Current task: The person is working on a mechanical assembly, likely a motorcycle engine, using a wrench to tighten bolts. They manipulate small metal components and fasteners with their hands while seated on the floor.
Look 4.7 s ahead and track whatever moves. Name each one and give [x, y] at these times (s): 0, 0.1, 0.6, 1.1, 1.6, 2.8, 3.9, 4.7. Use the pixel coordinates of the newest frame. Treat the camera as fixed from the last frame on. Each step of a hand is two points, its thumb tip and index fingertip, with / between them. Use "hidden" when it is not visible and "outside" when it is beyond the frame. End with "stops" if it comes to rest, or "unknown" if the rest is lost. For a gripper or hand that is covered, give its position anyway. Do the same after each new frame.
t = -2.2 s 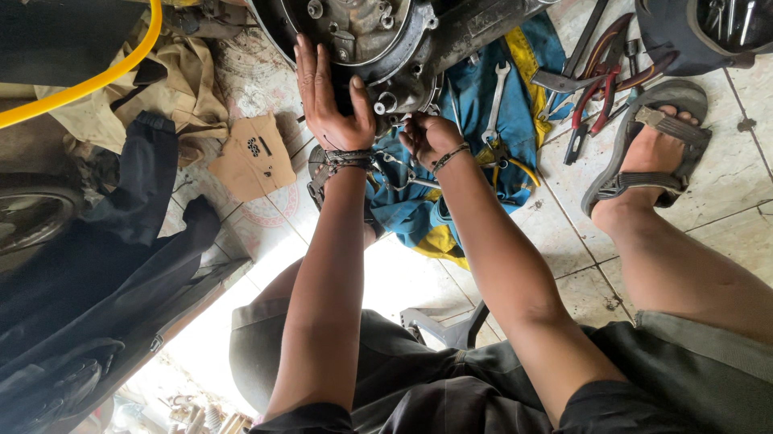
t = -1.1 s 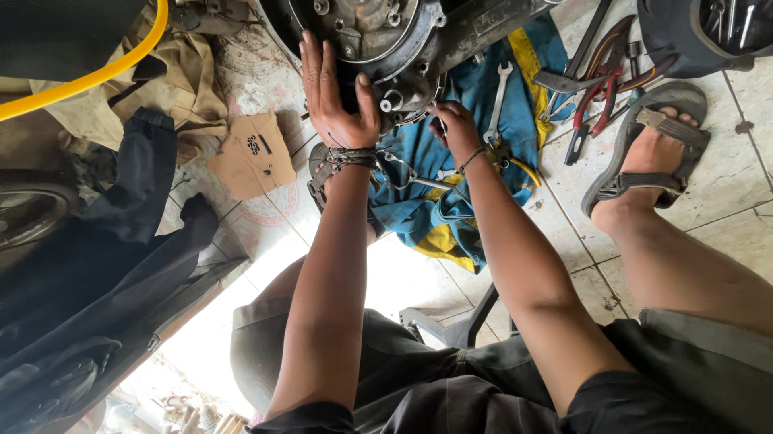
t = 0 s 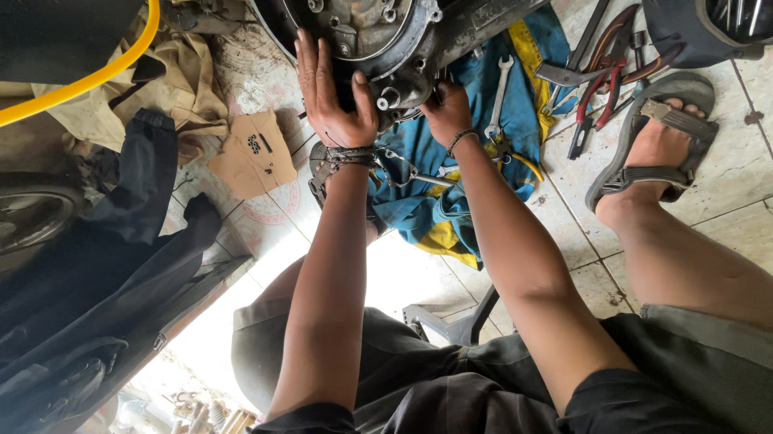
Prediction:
small silver combination wrench: [437, 96] [438, 96] [435, 94] [435, 95] [437, 94] [418, 134] [444, 102] [423, 140]
right hand: [412, 93]/[417, 104] [412, 94]/[415, 102] [419, 95]/[417, 99] [420, 99]/[420, 98] [418, 97]/[417, 92] [416, 115]/[411, 117] [429, 101]/[432, 120] [423, 121]/[411, 120]

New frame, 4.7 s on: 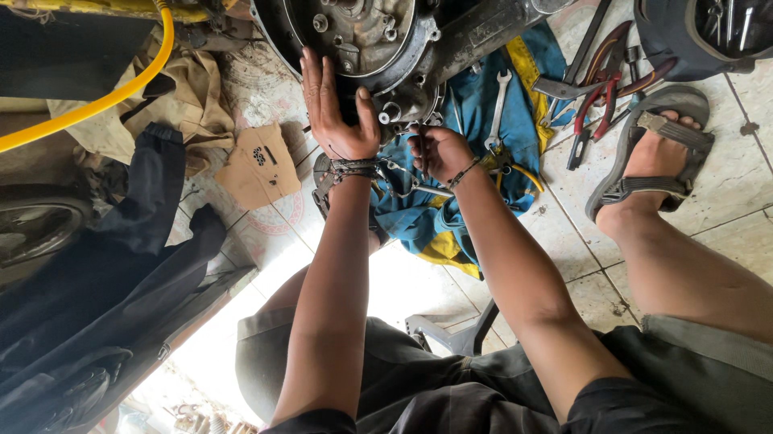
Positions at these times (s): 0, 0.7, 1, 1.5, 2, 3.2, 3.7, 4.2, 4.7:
small silver combination wrench: [423, 149] [418, 138] [439, 114] [428, 151] [419, 147] [438, 118] [422, 151] [414, 142] [434, 141]
right hand: [423, 131]/[412, 130] [417, 119]/[413, 123] [425, 118]/[420, 119] [425, 133]/[420, 134] [418, 127]/[413, 127] [431, 122]/[425, 122] [423, 138]/[411, 135] [414, 127]/[411, 125] [424, 123]/[418, 123]

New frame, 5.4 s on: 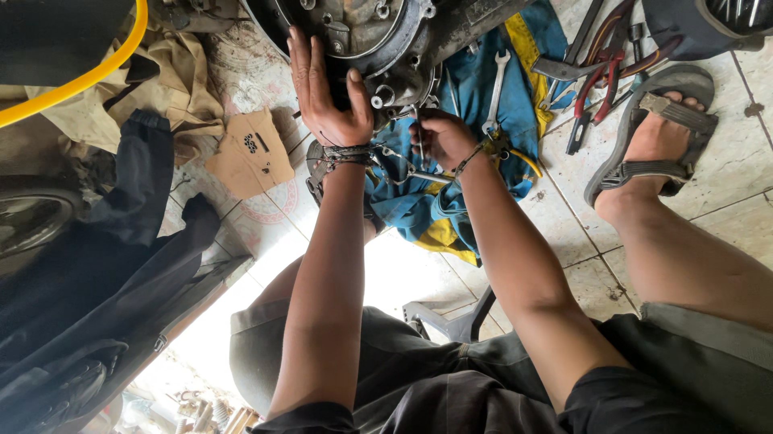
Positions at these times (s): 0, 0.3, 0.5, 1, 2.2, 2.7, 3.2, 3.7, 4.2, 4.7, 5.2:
small silver combination wrench: [420, 136] [413, 138] [411, 128] [426, 117] [430, 90] [420, 136] [427, 124] [427, 107] [437, 100] [415, 138] [421, 134]
right hand: [420, 122]/[410, 117] [413, 115]/[406, 112] [409, 107]/[407, 107] [425, 108]/[417, 107] [409, 89]/[412, 94] [405, 115]/[403, 121] [414, 111]/[399, 112] [417, 102]/[420, 108] [435, 99]/[435, 110] [412, 113]/[400, 113] [411, 112]/[404, 112]

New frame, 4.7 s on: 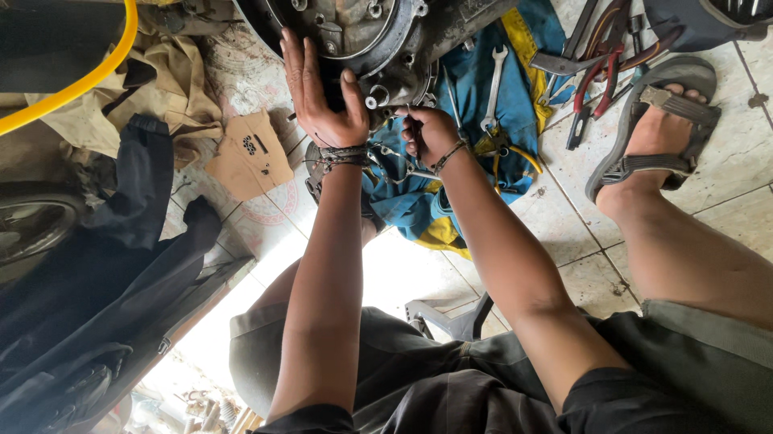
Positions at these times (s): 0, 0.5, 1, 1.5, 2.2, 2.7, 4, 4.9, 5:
small silver combination wrench: [414, 135] [420, 131] [427, 99] [430, 116] [422, 108] [431, 96] [435, 87] stops
right hand: [410, 110]/[398, 110] [409, 109]/[403, 108] [420, 97]/[422, 108] [419, 117]/[414, 118] [410, 107]/[406, 113] [424, 96]/[420, 97] [404, 87]/[413, 93] [405, 89]/[407, 90] [405, 87]/[407, 87]

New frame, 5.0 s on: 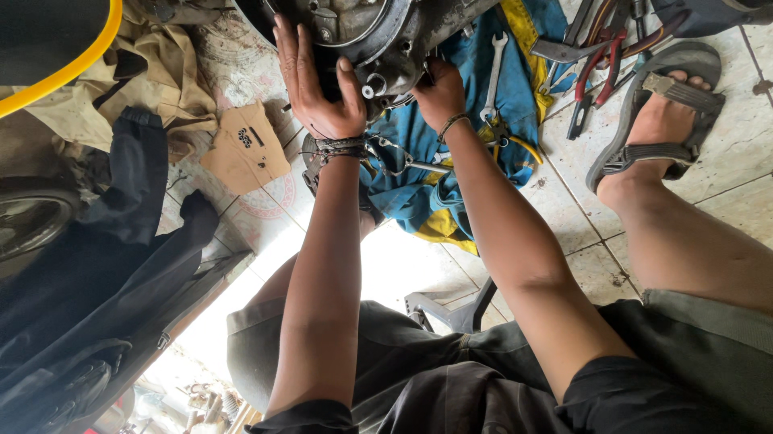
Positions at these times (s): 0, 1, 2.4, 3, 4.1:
small silver combination wrench: [429, 75] [454, 158] [437, 183] [459, 174] [445, 156]
small metal bolt: hidden [365, 136] [377, 152] [380, 179] [385, 170]
left hand: [340, 60]/[300, 27] [359, 134]/[340, 110] [382, 149]/[372, 149] [393, 178]/[383, 174] [403, 172]/[393, 168]
right hand: [402, 74]/[404, 75] [439, 105]/[455, 115] [432, 148]/[431, 154] [458, 139]/[461, 135] [487, 159]/[500, 151]

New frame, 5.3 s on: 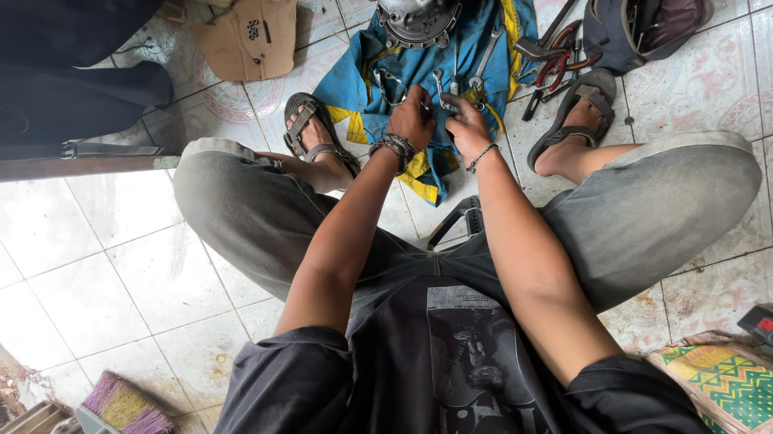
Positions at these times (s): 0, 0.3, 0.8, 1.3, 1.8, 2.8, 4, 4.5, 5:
right hand: [446, 120]/[441, 92] [445, 114]/[438, 94] [434, 112]/[438, 86] [451, 103]/[447, 101] [430, 118]/[426, 96] [438, 107]/[430, 102] [459, 104]/[452, 100] [436, 112]/[431, 94] [453, 95]/[449, 80]

